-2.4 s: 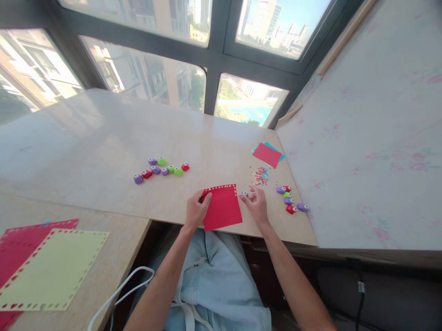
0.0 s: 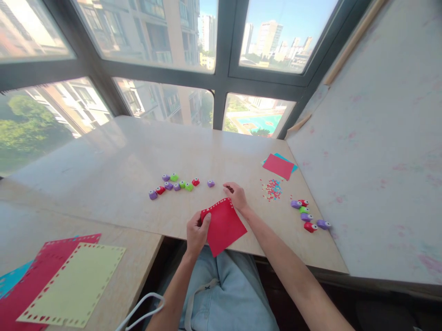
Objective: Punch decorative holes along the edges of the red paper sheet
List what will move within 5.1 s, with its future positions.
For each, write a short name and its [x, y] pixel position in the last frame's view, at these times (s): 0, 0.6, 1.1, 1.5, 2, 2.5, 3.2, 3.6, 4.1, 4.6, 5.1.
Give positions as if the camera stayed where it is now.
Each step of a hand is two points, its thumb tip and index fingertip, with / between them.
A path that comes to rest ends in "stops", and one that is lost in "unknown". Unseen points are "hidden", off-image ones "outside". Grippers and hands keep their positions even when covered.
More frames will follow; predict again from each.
red paper sheet with punched edge: [224, 226] [214, 223] [219, 222] [230, 220] [237, 216] stops
purple craft punch: [295, 204] [295, 204] [295, 204] [295, 204] [292, 205] [268, 208] [251, 203] stops
left hand: [209, 214]/[209, 221] [198, 212]/[199, 215] [205, 212]/[204, 214] [217, 206]/[216, 211] [225, 203]/[223, 208] [225, 205]/[225, 207] [223, 204]/[223, 209] stops
right hand: [226, 188]/[222, 186] [213, 189]/[206, 187] [246, 199]/[242, 197] [289, 212]/[294, 203] [289, 205]/[293, 199] [266, 207]/[265, 204] [255, 204]/[249, 200] stops

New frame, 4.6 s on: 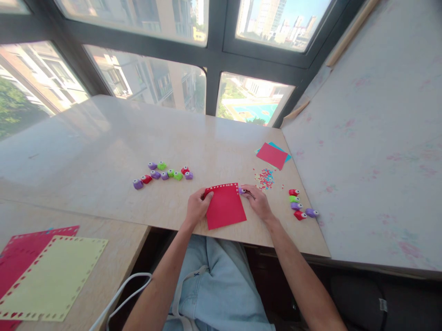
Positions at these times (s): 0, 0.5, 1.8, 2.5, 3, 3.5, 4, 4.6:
left hand: [212, 193]/[211, 199] [211, 193]/[211, 199] [216, 187]/[215, 193] [217, 183]/[216, 189] stops

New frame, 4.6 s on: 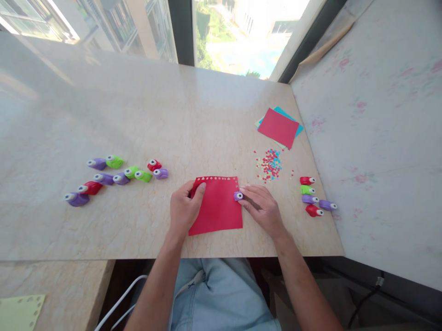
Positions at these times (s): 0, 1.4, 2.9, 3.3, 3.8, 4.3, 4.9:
red paper sheet with punched edge: [218, 206] [219, 207] [215, 210] [212, 213] [208, 219] [210, 222] [210, 240]
purple craft punch: [238, 196] [240, 200] [237, 197] [245, 190] [262, 187] [260, 179] [231, 174]
left hand: [203, 185]/[205, 190] [203, 188]/[203, 193] [199, 191]/[203, 192] [193, 194]/[196, 199] [187, 200]/[188, 207] [191, 202]/[191, 209] [199, 215]/[199, 219]
right hand: [242, 200]/[238, 190] [245, 194]/[252, 199] [243, 192]/[245, 198] [243, 189]/[245, 183] [261, 188]/[259, 180] [253, 180]/[256, 176] [231, 179]/[229, 171]

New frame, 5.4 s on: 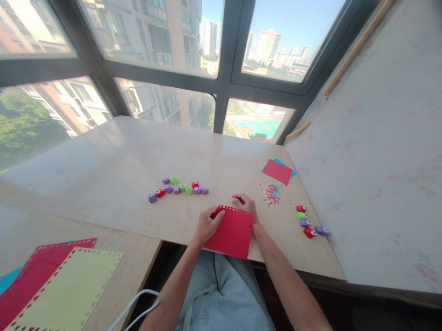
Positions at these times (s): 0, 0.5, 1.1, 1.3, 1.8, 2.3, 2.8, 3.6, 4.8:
red paper sheet with punched edge: [231, 232] [231, 229] [230, 228] [230, 228] [232, 227] [232, 227] [231, 221] [233, 219] [234, 217]
red craft punch: [309, 234] [309, 234] [309, 234] [310, 230] [263, 217] [256, 211] [251, 213] stops
left hand: [223, 211]/[223, 218] [223, 210]/[222, 215] [225, 210]/[222, 213] [225, 210]/[222, 213] [225, 210]/[221, 215] [224, 210]/[222, 214] [223, 205]/[222, 210] [222, 204]/[222, 210] [223, 203]/[224, 202]
right hand: [235, 200]/[232, 199] [254, 208]/[252, 207] [310, 231]/[321, 226] [311, 234]/[314, 227] [277, 231]/[273, 227] [254, 216]/[252, 209] [250, 217]/[249, 206] [252, 215]/[250, 210] [251, 218]/[248, 209]

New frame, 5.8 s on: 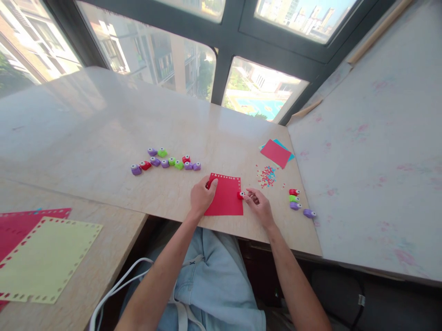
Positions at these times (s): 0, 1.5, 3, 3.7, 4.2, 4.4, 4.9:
red paper sheet with punched edge: [224, 195] [225, 195] [221, 195] [220, 214] stops
red craft punch: [240, 196] [241, 194] [257, 184] [244, 178] [203, 166] stops
left hand: [216, 180]/[216, 181] [215, 181]/[214, 185] [208, 188]/[208, 188] [207, 199]/[209, 197] [209, 200]/[211, 200] stops
right hand: [245, 196]/[246, 191] [241, 191]/[250, 199] [255, 186]/[255, 182] [241, 178]/[242, 177] [214, 175]/[211, 173] [223, 172]/[219, 171] [253, 185]/[249, 183]

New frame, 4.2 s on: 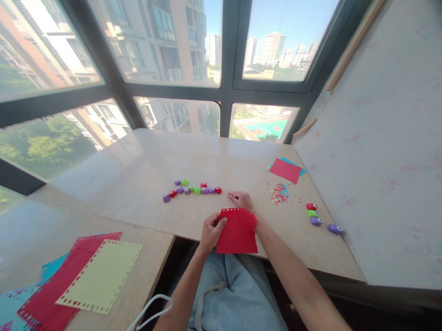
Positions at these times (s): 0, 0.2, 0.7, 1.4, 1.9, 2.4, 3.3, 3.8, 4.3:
red paper sheet with punched edge: [238, 231] [239, 231] [238, 230] [242, 229] [245, 218] [245, 213] stops
purple craft punch: [316, 222] [316, 222] [316, 222] [317, 220] [305, 217] [277, 211] [262, 209] [260, 211] [259, 217]
left hand: [226, 218]/[228, 218] [226, 219]/[229, 219] [228, 218]/[229, 219] [232, 215]/[230, 217] [235, 206]/[233, 209] [234, 202]/[232, 208] [232, 202]/[230, 209] [232, 203]/[232, 209] [231, 203]/[233, 206]
right hand: [229, 196]/[226, 195] [236, 193]/[233, 192] [265, 202]/[262, 201] [315, 217]/[324, 215] [304, 218]/[303, 212] [279, 213]/[273, 207] [264, 211]/[260, 205] [262, 214]/[257, 207] [262, 220]/[258, 212]

